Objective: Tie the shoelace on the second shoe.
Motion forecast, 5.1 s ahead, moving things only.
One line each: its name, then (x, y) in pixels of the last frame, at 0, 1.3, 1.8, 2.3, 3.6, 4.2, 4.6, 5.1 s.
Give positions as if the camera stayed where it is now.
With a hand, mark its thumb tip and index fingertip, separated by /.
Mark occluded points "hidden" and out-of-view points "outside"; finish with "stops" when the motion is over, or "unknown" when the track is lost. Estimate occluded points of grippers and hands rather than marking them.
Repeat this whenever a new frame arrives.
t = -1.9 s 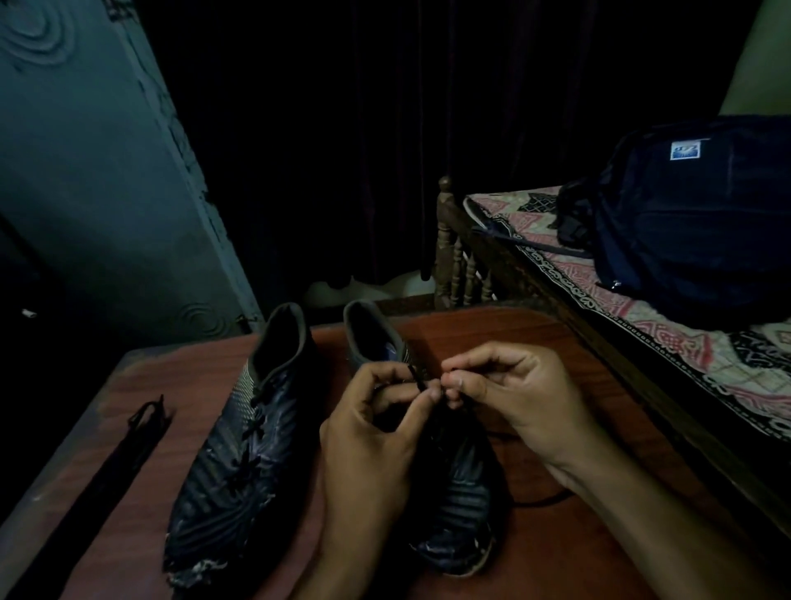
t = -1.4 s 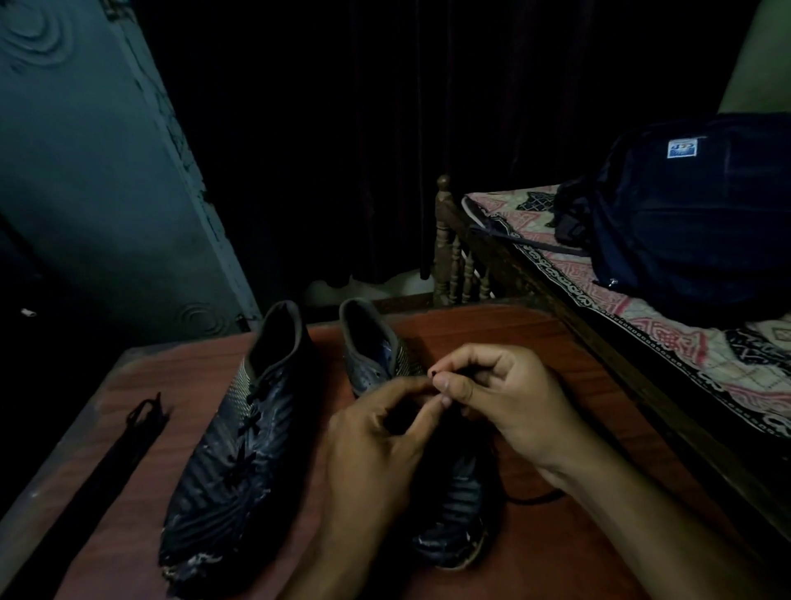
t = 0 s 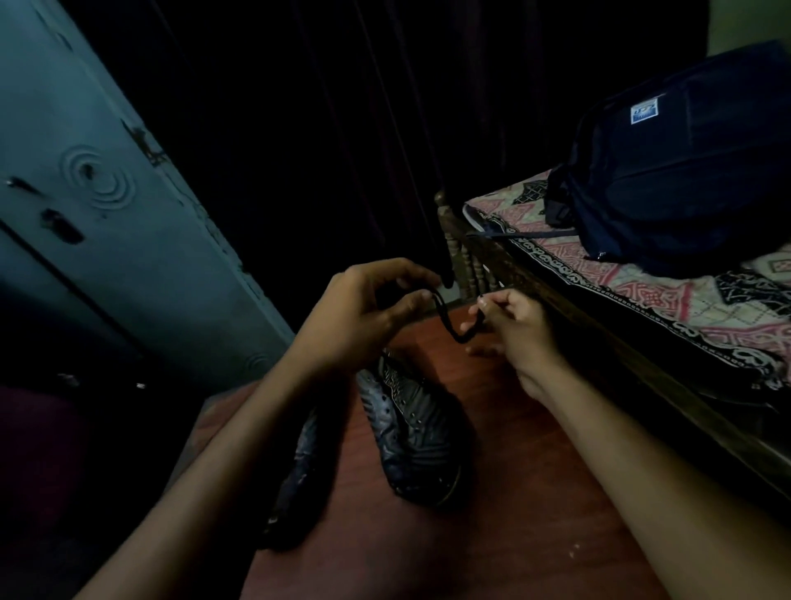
dark ribbed football shoe: (408, 418) (400, 418) (394, 423) (406, 418) (413, 408) (391, 399) (394, 389) (394, 393)
black shoelace: (457, 334) (356, 492) (349, 472) (341, 451) (478, 340) (450, 358) (441, 369) (433, 372)
left hand: (425, 292)/(439, 281) (341, 516)/(331, 482) unknown
right hand: (481, 301)/(476, 307) (418, 380)/(419, 380) (379, 438)/(380, 435) (398, 387)/(398, 386) (527, 282)/(525, 281) (422, 382)/(412, 380) (419, 391)/(406, 368) (416, 388)/(399, 358)

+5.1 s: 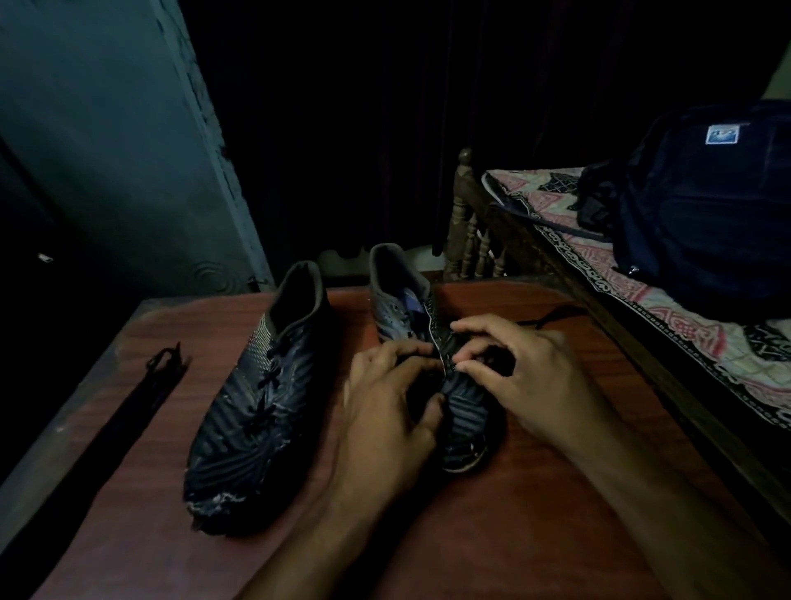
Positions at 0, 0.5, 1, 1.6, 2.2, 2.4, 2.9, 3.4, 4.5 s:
dark ribbed football shoe: (435, 365) (438, 364) (442, 363) (443, 370) (438, 372) (445, 375) (454, 370) (456, 368) (445, 372)
black shoelace: (488, 353) (487, 353) (489, 354) (473, 359) (463, 363) (464, 363) (462, 353) (463, 345) (460, 360)
left hand: (439, 397)/(444, 363) (448, 395)/(449, 360) (445, 397)/(450, 361) (453, 389)/(460, 373) (443, 378)/(447, 373) (423, 370)/(436, 353) (444, 392)/(452, 348) (448, 398)/(454, 333) (431, 388)/(428, 325)
right hand: (457, 364)/(449, 323) (462, 369)/(454, 318) (464, 367)/(453, 319) (463, 374)/(457, 331) (459, 377)/(456, 355) (453, 382)/(449, 361) (460, 355)/(457, 351) (472, 342)/(459, 341) (444, 383)/(448, 384)

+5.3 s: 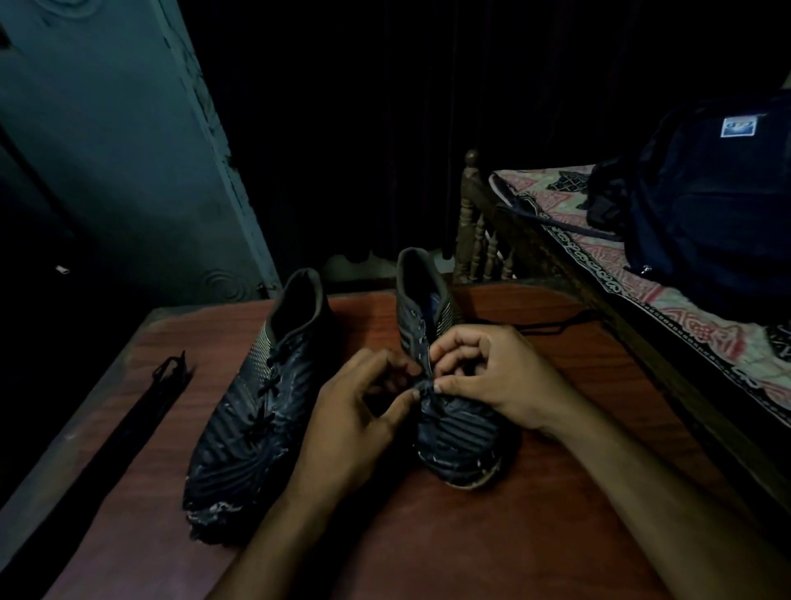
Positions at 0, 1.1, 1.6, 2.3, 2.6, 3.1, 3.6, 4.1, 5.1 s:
dark ribbed football shoe: (441, 377) (448, 377) (451, 375) (457, 376) (453, 375) (434, 378) (433, 378) (445, 389) (445, 389)
black shoelace: (445, 371) (510, 374) (510, 365) (506, 357) (486, 355) (422, 364) (418, 362) (422, 358) hidden
left hand: (417, 393)/(419, 376) (410, 377)/(403, 383) (399, 369)/(393, 378) (412, 370)/(401, 378) (409, 369)/(417, 351) (405, 365)/(418, 363) (412, 365)/(388, 315) (416, 365)/(414, 342) unknown
right hand: (432, 389)/(429, 361) (513, 354)/(509, 342) (511, 370)/(516, 367) (500, 339)/(502, 343) (472, 340)/(477, 342) (424, 379)/(430, 381) (417, 368)/(413, 351) (422, 367)/(423, 367) unknown

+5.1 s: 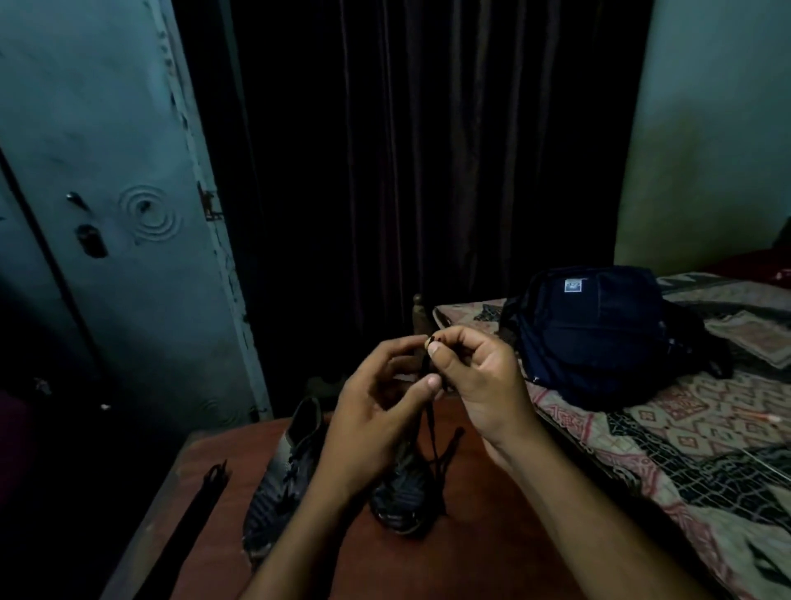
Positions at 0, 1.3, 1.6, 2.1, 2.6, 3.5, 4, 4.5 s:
black shoelace: (430, 384) (466, 498) (492, 457) (458, 446) (446, 414) (445, 397) (392, 385) (368, 391)
left hand: (436, 378)/(433, 344) (491, 490)/(500, 486) (477, 461)/(475, 467) (450, 477)/(433, 483) (417, 499)/(406, 470) (423, 492)/(411, 469) (421, 504)/(409, 482) (419, 506)/(410, 479)
right hand: (425, 346)/(427, 350) (493, 493)/(489, 539) (502, 447)/(487, 487) (443, 455)/(436, 456) (460, 375)/(488, 406) (507, 294)/(508, 334) (404, 301)/(388, 336) (368, 300)/(356, 341)

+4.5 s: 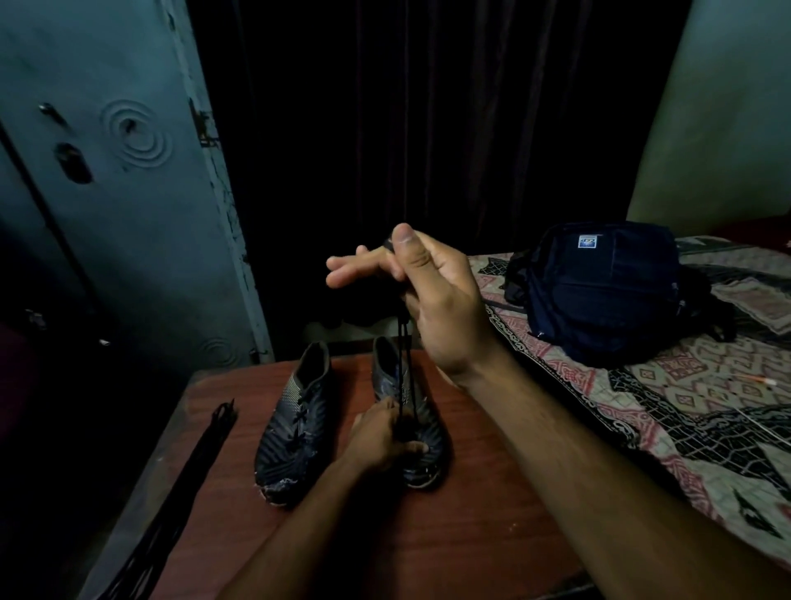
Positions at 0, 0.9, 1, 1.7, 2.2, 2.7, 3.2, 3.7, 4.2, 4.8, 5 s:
dark ribbed football shoe: (408, 416) (408, 412) (408, 412) (408, 412) (408, 412) (408, 412) (409, 413) (420, 383) stops
black shoelace: (404, 332) (443, 379) (440, 382) (428, 415) (410, 423) (431, 427) (447, 427) (441, 396) (441, 402) stops
left hand: (428, 446)/(418, 421) (382, 389)/(382, 411) (378, 395)/(382, 414) (363, 456)/(365, 458) (411, 439)/(417, 429) (389, 477)/(378, 477) (398, 436)/(397, 417) (412, 403)/(413, 382) (416, 403)/(417, 382) (414, 409)/(428, 380) (415, 409)/(432, 379)
right hand: (406, 231)/(392, 277) (442, 348)/(468, 364) (436, 354)/(464, 376) (462, 394)/(460, 398) (416, 416)/(398, 396) (459, 422)/(447, 414) (439, 414)/(432, 408) (431, 383)/(434, 376) (431, 390)/(430, 380) (437, 391)/(436, 381) (434, 392)/(436, 382)

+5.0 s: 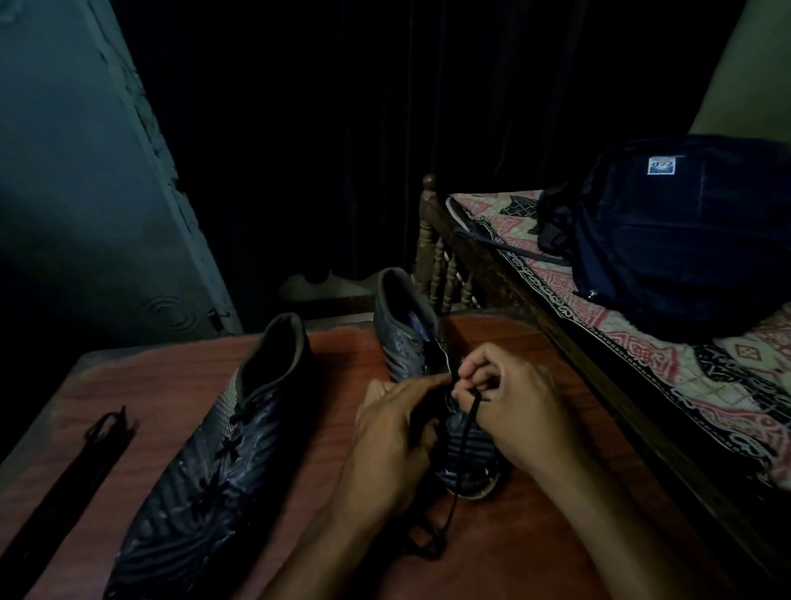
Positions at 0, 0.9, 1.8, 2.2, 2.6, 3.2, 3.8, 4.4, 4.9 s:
dark ribbed football shoe: (441, 388) (442, 397) (435, 396) (435, 396) (438, 398) (434, 396) (429, 396) (428, 396) (423, 395)
black shoelace: (471, 414) (484, 406) (435, 401) (420, 404) (443, 396) (414, 384) (433, 402) stops
left hand: (427, 425)/(455, 375) (433, 403)/(447, 383) (385, 380)/(406, 352) (326, 357)/(361, 343) (377, 380)/(376, 382) (314, 330)/(318, 338) (401, 401)/(402, 383) (382, 378)/(382, 395) (369, 382)/(388, 377)
right hand: (457, 394)/(463, 382) (463, 395)/(461, 378) (449, 398)/(450, 397) (452, 392)/(450, 393) (484, 351)/(478, 358) (504, 341)/(481, 355) (496, 374)/(486, 376) (453, 386)/(453, 394) (460, 380)/(452, 377)

